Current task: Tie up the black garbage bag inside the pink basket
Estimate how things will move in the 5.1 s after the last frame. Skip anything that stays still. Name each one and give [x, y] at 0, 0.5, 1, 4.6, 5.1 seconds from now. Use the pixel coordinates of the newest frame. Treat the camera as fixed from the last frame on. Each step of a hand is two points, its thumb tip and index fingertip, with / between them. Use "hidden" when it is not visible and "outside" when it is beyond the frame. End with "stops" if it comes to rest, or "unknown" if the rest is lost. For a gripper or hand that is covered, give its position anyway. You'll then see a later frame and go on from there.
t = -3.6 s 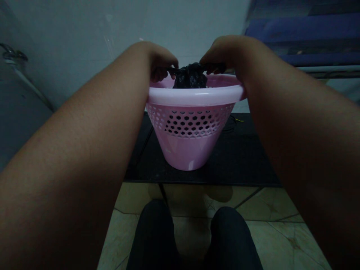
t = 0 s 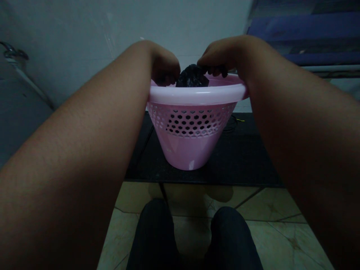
right hand: [202, 68]/[206, 75] [202, 67]/[206, 73] [203, 64]/[207, 72] [208, 61]/[209, 69] [209, 63]/[210, 68]

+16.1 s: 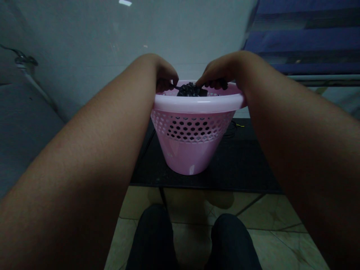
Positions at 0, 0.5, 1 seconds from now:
right hand: [197, 88]/[206, 88] [197, 94]/[205, 97] [197, 98]/[200, 102]

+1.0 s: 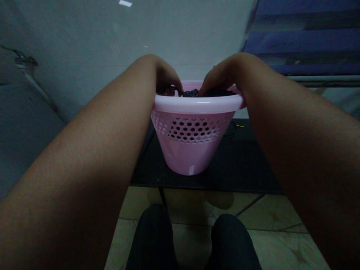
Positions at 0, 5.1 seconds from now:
black garbage bag: [191, 94] [191, 86]
right hand: [197, 99]/[199, 103] [203, 83]/[207, 86]

